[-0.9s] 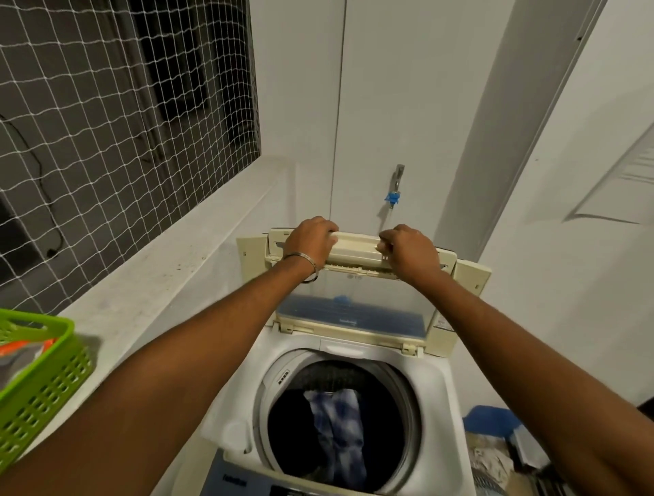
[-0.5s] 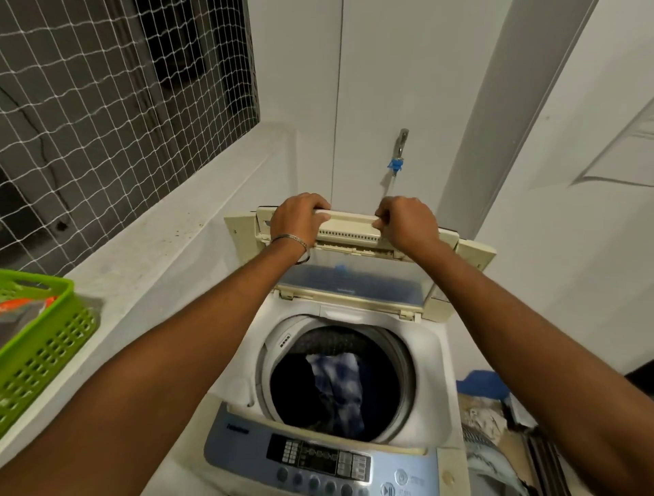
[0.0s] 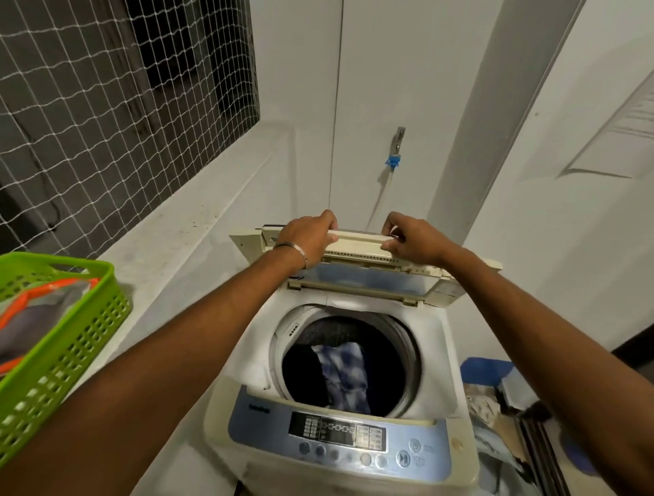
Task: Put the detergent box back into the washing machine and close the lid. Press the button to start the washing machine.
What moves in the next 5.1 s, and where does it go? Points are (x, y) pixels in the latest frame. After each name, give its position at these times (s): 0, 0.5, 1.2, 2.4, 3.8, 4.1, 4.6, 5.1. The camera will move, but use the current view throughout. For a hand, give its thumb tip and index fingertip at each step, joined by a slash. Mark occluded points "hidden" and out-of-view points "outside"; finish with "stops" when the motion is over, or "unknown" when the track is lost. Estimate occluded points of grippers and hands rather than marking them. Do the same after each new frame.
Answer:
washing machine lid: (360, 266) (354, 290) (346, 339) (344, 348) stops
left hand: (334, 232)/(330, 229) (329, 287)/(334, 275) (317, 392)/(319, 390) outside/(315, 491) outside/(318, 449) outside/(315, 455) outside/(311, 470) outside/(330, 465)
right hand: (382, 245)/(384, 237) (379, 303)/(385, 288) (362, 407)/(363, 392) outside outside/(405, 458) outside/(417, 457) (409, 489)/(418, 438) (413, 489)/(420, 437)

